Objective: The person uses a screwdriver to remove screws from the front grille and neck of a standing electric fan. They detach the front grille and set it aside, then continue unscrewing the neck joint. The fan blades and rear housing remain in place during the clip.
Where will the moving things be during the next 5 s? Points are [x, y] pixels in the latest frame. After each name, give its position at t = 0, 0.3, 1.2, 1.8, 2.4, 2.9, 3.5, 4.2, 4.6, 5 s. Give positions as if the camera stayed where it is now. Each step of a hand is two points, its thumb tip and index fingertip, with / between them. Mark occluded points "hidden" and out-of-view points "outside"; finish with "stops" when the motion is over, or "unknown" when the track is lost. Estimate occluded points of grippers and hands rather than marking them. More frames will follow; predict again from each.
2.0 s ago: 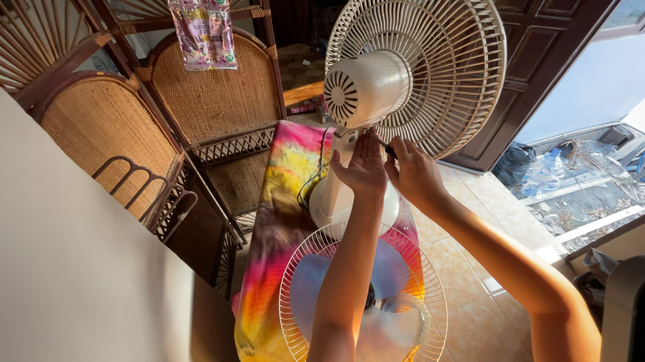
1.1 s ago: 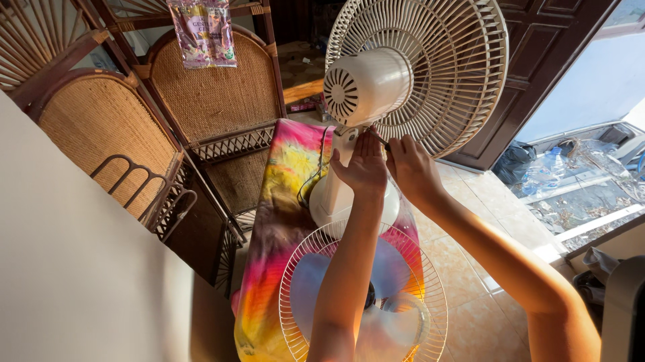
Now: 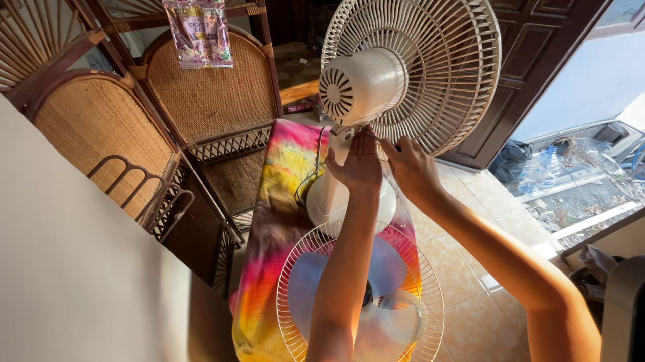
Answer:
black-handled screwdriver: [386, 144] [387, 145] [386, 143] [391, 142] [386, 146] [387, 145] [388, 145] [387, 147] [392, 152] [410, 198]
left hand: [328, 149]/[359, 131] [328, 149]/[360, 131] [328, 148]/[361, 131] [329, 149]/[360, 130] [330, 151]/[360, 132] [329, 151]/[359, 131] [328, 151]/[358, 132] [328, 150]/[360, 130] [337, 150]/[358, 137] [311, 201]/[345, 185]
right hand: [390, 156]/[385, 142] [391, 158]/[392, 143] [389, 154]/[392, 143] [395, 153]/[388, 139] [384, 153]/[391, 149] [390, 153]/[392, 138] [393, 156]/[394, 140] [394, 161]/[391, 144] [399, 164]/[400, 152] [392, 219]/[396, 212]

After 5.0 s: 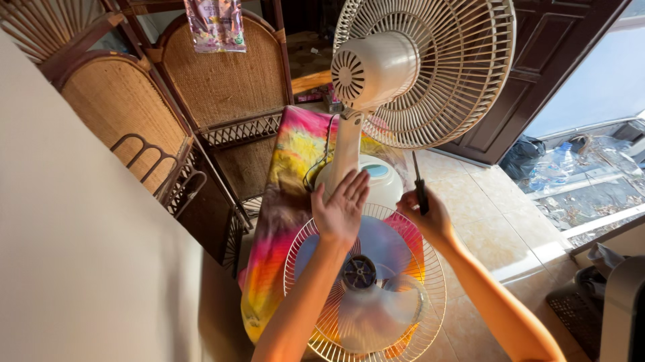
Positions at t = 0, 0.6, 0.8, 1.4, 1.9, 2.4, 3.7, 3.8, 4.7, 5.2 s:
black-handled screwdriver: [419, 185] [390, 194] [407, 181] [432, 171] [435, 166] [425, 174] [405, 264] [405, 264] [372, 183] [335, 210]
small round translucent plastic lid: [402, 299] [402, 299] [402, 299] [402, 299] [402, 299] [402, 299] [402, 299] [402, 299] [344, 218] [329, 252]
small metal screw: hidden hidden hidden [402, 183] [388, 146] [400, 167] [355, 249] [362, 246] hidden hidden
left hand: [321, 185]/[355, 171] [336, 207]/[357, 186] [378, 204]/[366, 175] [402, 187]/[400, 182] [367, 149]/[371, 145] [391, 171]/[393, 167] [353, 249]/[349, 247] [361, 247]/[357, 246] [341, 214]/[336, 214] [307, 261]/[295, 259]
right hand: [400, 205]/[405, 199] [369, 216]/[374, 206] [386, 201]/[386, 195] [413, 186]/[422, 188] [419, 181]/[420, 186] [417, 185]/[405, 188] [413, 284]/[418, 270] [413, 282]/[416, 270] [361, 204]/[365, 202] [340, 231]/[346, 225]

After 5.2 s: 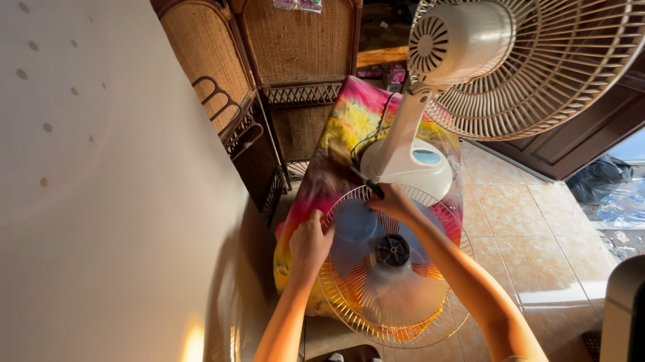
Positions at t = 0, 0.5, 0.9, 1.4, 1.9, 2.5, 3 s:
black-handled screwdriver: [370, 184] [364, 181] [364, 180] [369, 187] [407, 175] [436, 196] [531, 165]
small round translucent plastic lid: [356, 220] [352, 215] [347, 211] [368, 211] [395, 215] stops
left hand: [334, 222]/[322, 218] [341, 225]/[328, 222] [329, 214]/[321, 210] [360, 216]/[354, 212] [372, 207]/[371, 198] [382, 199]/[371, 194] [421, 142]/[385, 117]
right hand: [370, 205]/[378, 201] [366, 198]/[371, 190] [363, 197]/[368, 193] [384, 193]/[380, 188] [403, 184]/[415, 186] [429, 202]/[435, 210] [525, 157]/[516, 156]

